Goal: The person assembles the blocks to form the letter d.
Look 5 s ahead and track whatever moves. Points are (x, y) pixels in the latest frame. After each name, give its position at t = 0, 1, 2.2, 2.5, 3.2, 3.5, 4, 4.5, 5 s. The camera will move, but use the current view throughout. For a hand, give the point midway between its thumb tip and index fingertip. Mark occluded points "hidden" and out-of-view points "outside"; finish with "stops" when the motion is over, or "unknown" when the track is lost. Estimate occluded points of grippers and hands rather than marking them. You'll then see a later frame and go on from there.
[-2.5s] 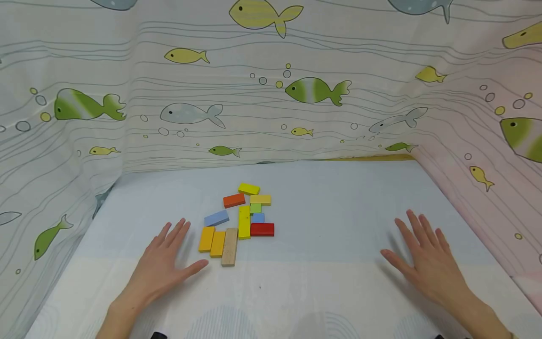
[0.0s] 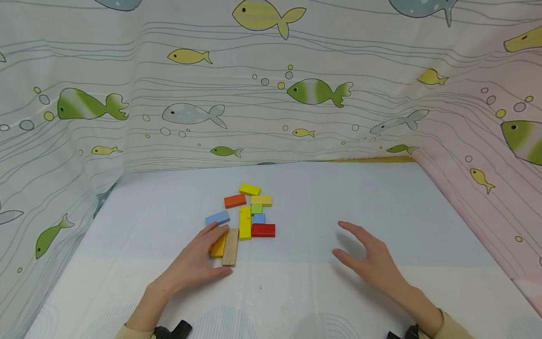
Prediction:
long plain wooden block: (230, 247) (230, 247) (230, 253) (236, 258) (259, 271) (263, 273) (268, 274) stops
left hand: (226, 250) (226, 249) (227, 255) (232, 258) (253, 272) (258, 274) (264, 275) stops
right hand: (333, 238) (305, 235) unknown

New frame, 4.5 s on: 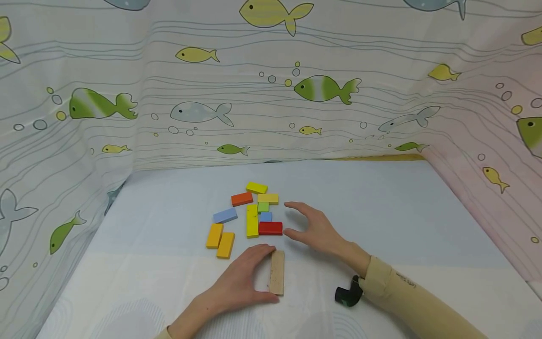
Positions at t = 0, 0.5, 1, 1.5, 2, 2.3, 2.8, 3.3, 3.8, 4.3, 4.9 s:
long yellow block: (252, 221) (252, 221) (252, 221) (252, 221) (252, 221) (252, 221) (252, 221) (252, 221) (254, 221) (256, 218) (266, 216)
right hand: (279, 219) (276, 219) (269, 219) (259, 221) (254, 222) (251, 222) (248, 221) (250, 221) (251, 220) (254, 219) (263, 217)

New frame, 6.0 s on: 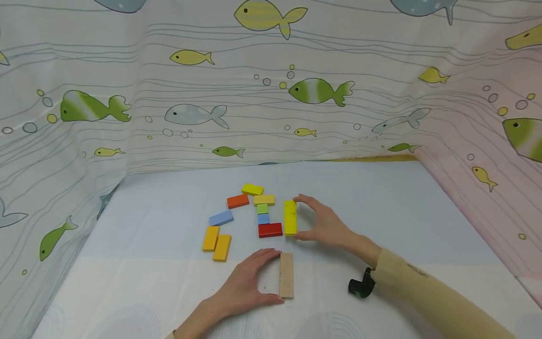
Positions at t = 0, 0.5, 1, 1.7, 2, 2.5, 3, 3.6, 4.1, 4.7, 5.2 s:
long plain wooden block: (286, 275) (296, 274) (306, 273) (314, 270) (317, 269) (320, 268) (322, 268) stops
long yellow block: (290, 218) (301, 220) (309, 221) (314, 225) (316, 226) (317, 226) stops
left hand: (279, 276) (288, 277) (297, 275) (306, 273) (308, 273) (312, 271) stops
right hand: (288, 218) (299, 220) (307, 221) (312, 226) (313, 227) (315, 228) stops

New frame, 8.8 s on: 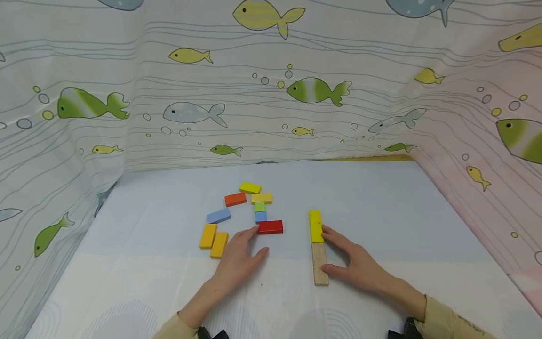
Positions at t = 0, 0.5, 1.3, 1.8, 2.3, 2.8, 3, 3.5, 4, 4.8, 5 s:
dark red block: (270, 227) (277, 226) (283, 224) (286, 223) (289, 221) (288, 221) (286, 220) (290, 221) (295, 215) (301, 205) (302, 204)
left hand: (258, 240) (264, 237) (271, 230) (277, 227) (284, 223) (283, 222) (282, 221) (284, 221) (289, 214) (295, 204) (295, 204)

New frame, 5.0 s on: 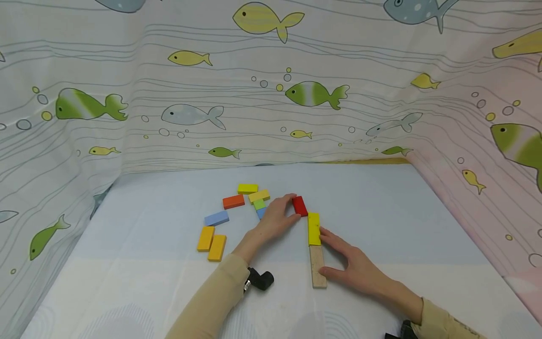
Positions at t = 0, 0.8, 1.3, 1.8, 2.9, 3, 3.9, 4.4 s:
dark red block: (300, 206) (306, 203) (309, 204) stops

